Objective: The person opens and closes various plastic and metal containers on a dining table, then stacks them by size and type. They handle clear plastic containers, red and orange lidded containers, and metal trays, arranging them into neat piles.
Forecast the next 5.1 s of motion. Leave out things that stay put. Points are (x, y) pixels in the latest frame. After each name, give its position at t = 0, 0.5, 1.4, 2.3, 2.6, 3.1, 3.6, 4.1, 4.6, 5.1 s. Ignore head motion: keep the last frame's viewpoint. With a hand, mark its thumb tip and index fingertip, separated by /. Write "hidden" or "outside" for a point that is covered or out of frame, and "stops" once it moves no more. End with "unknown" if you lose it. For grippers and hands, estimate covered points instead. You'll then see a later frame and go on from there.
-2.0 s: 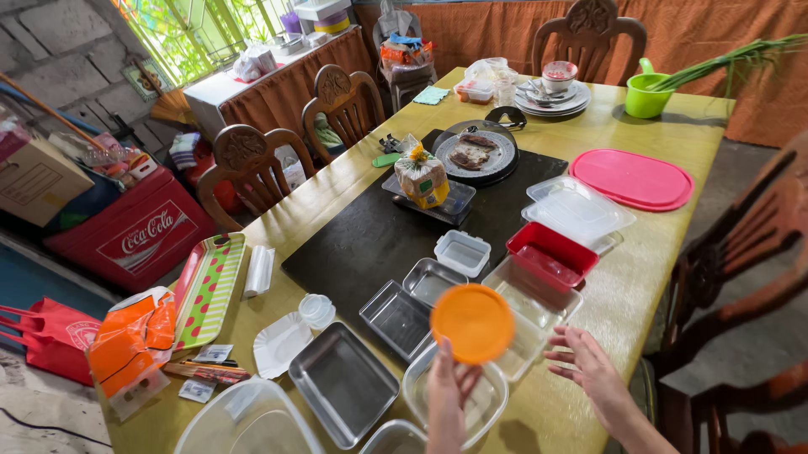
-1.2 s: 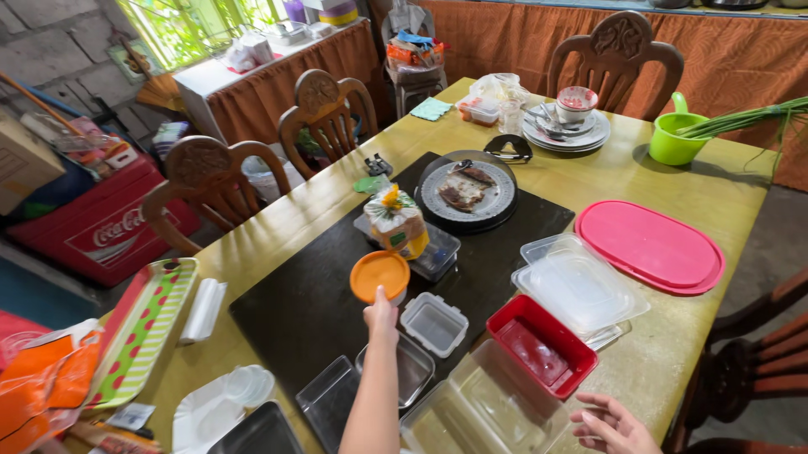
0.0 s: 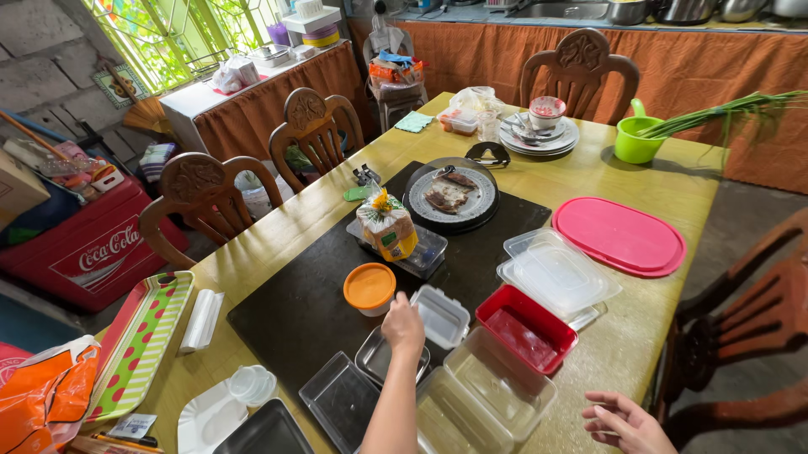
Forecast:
small clear plastic container: (439, 317) (495, 364) (546, 449) outside stops
teal-rimmed clip lid: hidden hidden hidden hidden hidden (575, 296) (566, 296) (629, 319) outside outside
left hand: (417, 305)/(405, 305) (450, 387)/(442, 400) outside (499, 436)/(494, 427) (507, 430)/(502, 419) (513, 403)/(509, 393) (512, 404)/(509, 394) (536, 416)/(532, 406) outside outside
right hand: (599, 407)/(588, 398) (584, 415)/(565, 408) outside (588, 328)/(585, 319) (574, 315)/(572, 310) (574, 300)/(579, 290) (580, 296)/(579, 289) (660, 313)/(648, 312) (664, 446)/(636, 442) (581, 451)/(587, 451)

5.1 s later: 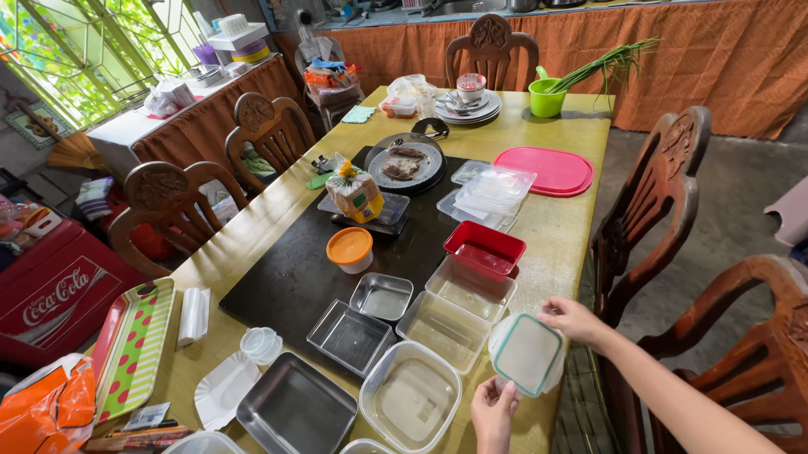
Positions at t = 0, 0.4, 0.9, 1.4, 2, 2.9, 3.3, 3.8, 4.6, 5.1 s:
small clear plastic container: (526, 358) (526, 358) (526, 358) (526, 358) (534, 382) (537, 381) (543, 380) (525, 381) stops
teal-rimmed clip lid: (526, 353) (525, 374) (520, 384) (518, 384) (533, 374) (536, 374) (542, 374) (525, 376) stops
left hand: (510, 377)/(504, 372) (500, 389)/(499, 393) (494, 398)/(487, 399) (488, 393)/(490, 406) (525, 366)/(509, 343) (536, 371)/(520, 345) (558, 396)/(514, 333) (535, 391)/(498, 347) (530, 386)/(502, 361) (527, 390)/(499, 361)
right hand: (540, 316)/(545, 318) (544, 338)/(548, 338) (541, 349)/(547, 347) (539, 348)/(545, 345) (535, 360)/(535, 336) (534, 359)/(532, 335) (557, 374)/(550, 328) (513, 358)/(513, 343) (533, 354)/(539, 321) (514, 356)/(522, 334)

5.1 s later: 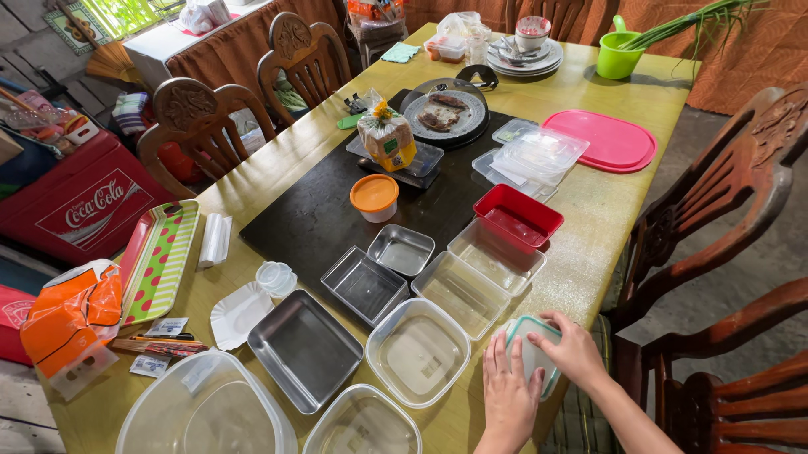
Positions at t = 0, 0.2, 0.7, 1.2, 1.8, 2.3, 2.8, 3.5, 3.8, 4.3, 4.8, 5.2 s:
small clear plastic container: (533, 358) (534, 360) (532, 358) (531, 353) (558, 341) (478, 228) (444, 206) stops
teal-rimmed clip lid: (533, 354) (534, 356) (532, 354) (531, 349) (558, 338) (477, 220) (442, 200) stops
small stainless steel container: (400, 250) (400, 250) (400, 250) (400, 250) (400, 250) (400, 250) (400, 250) (400, 250) (405, 250) (409, 233) (506, 247) (574, 304)
left hand: (538, 371)/(515, 338) (543, 370)/(506, 332) (543, 368)/(502, 321) (536, 380)/(492, 361) (522, 347)/(505, 323) (442, 307)/(443, 298) (429, 306)/(423, 299) (436, 304)/(430, 297) (424, 318)/(419, 310) (417, 338)/(412, 330) (474, 321)/(470, 310) (514, 344)/(511, 332)
right hand: (530, 335)/(543, 315) (531, 336)/(540, 317) (534, 336)/(539, 314) (540, 332)/(555, 315) (597, 329)/(593, 327) (507, 223)/(509, 222) (455, 196)/(469, 194) (443, 220)/(451, 195) (429, 242)/(430, 233) (436, 234)/(438, 233) (537, 264)/(533, 263) (600, 330)/(602, 332)

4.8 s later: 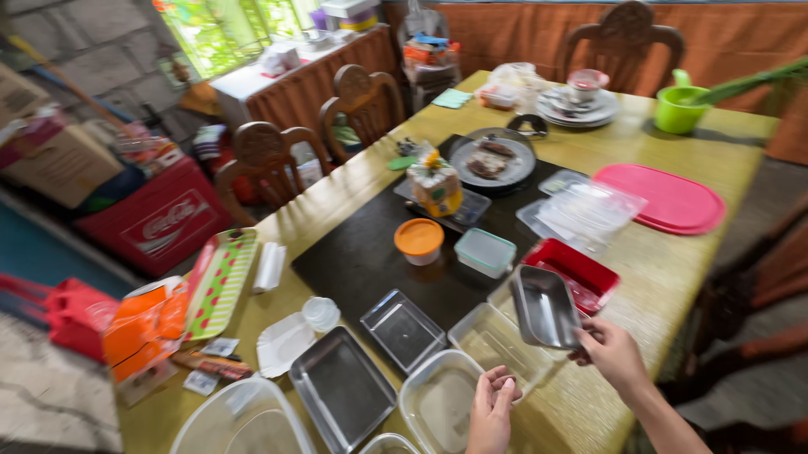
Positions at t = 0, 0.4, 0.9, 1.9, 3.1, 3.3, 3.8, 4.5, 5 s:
small stainless steel container: (545, 306) (619, 377) (577, 396) (574, 355) (574, 355) (574, 355) (574, 355) (574, 355) (578, 385)
small translucent rectangular lid: hidden hidden hidden hidden (547, 224) (551, 224) (565, 233) (609, 254) (662, 277)
large clear rectangular lid: (591, 212) (591, 212) (591, 212) (591, 212) (584, 184) (586, 185) (588, 182) stops
round clear lid: hidden hidden hidden (582, 214) (574, 189) (576, 189) (583, 194) (590, 202) (590, 202)
long clear plastic lid: hidden hidden hidden hidden (560, 200) (560, 200) (572, 213) (605, 238) (605, 238)
left hand: (507, 383)/(504, 370) (549, 416)/(546, 401) (543, 415)/(540, 400) (530, 351)/(524, 343) unknown
right hand: (578, 330)/(574, 328) (649, 412)/(651, 414) (605, 423)/(608, 437) (609, 246)/(602, 254) (565, 220)/(562, 222) (567, 218)/(561, 221) (591, 228)/(587, 230) (640, 251)/(646, 246) (678, 275)/(677, 268)

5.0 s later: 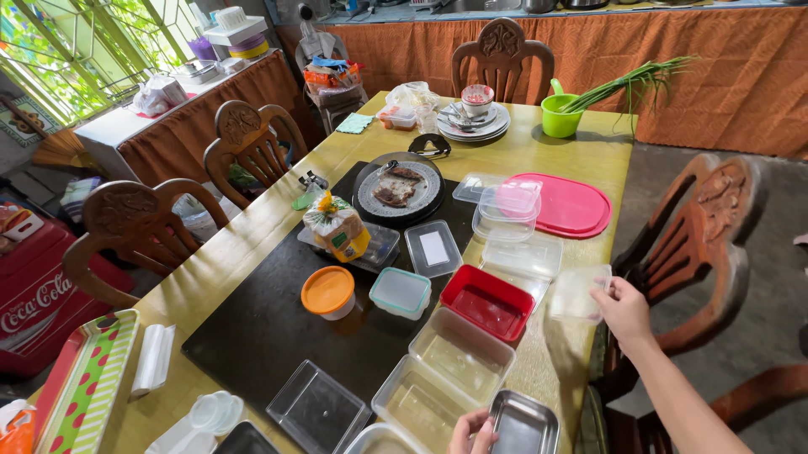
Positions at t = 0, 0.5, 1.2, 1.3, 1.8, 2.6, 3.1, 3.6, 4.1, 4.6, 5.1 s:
small stainless steel container: (523, 425) outside (523, 451) outside outside outside outside outside outside outside outside
small translucent rectangular lid: (579, 293) (535, 428) (523, 451) (522, 447) outside outside outside outside outside outside outside
left hand: (488, 420)/(485, 408) outside/(483, 447) outside/(481, 453) outside outside (520, 445)/(502, 409) (533, 452)/(500, 411) outside/(496, 444) outside outside outside
right hand: (592, 290)/(591, 281) (556, 452)/(538, 415) outside/(510, 437) (519, 436)/(521, 409) (519, 422)/(520, 410) (521, 420)/(516, 409) (545, 434)/(545, 441) (555, 447)/(555, 441) (559, 451)/(559, 440) (564, 449)/(560, 437) (570, 446)/outside

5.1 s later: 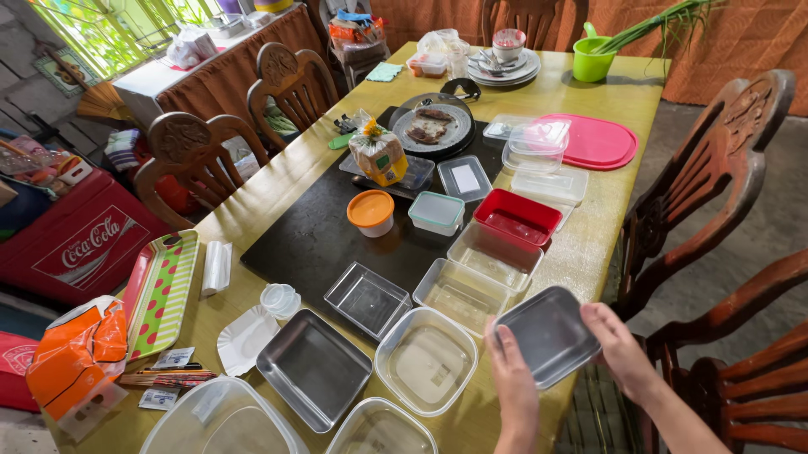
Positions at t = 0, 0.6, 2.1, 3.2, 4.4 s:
small clear plastic container: (437, 214) (437, 214) (433, 205) (433, 189) (423, 211)
teal-rimmed clip lid: (437, 209) (437, 209) (433, 204) (432, 187) (422, 208)
small stainless steel container: (545, 337) (519, 338) (410, 234) (429, 221) (427, 226)
small translucent rectangular lid: (545, 335) (519, 337) (410, 232) (429, 220) (426, 224)
left hand: (501, 329)/(492, 315) (458, 324)/(472, 313) (388, 234)/(396, 247) (415, 220)/(407, 233) (342, 303)/(318, 304)
right hand: (585, 307)/(571, 320) (554, 292)/(530, 303) (440, 223)/(443, 184) (439, 210)/(444, 179) (430, 238)/(435, 193)

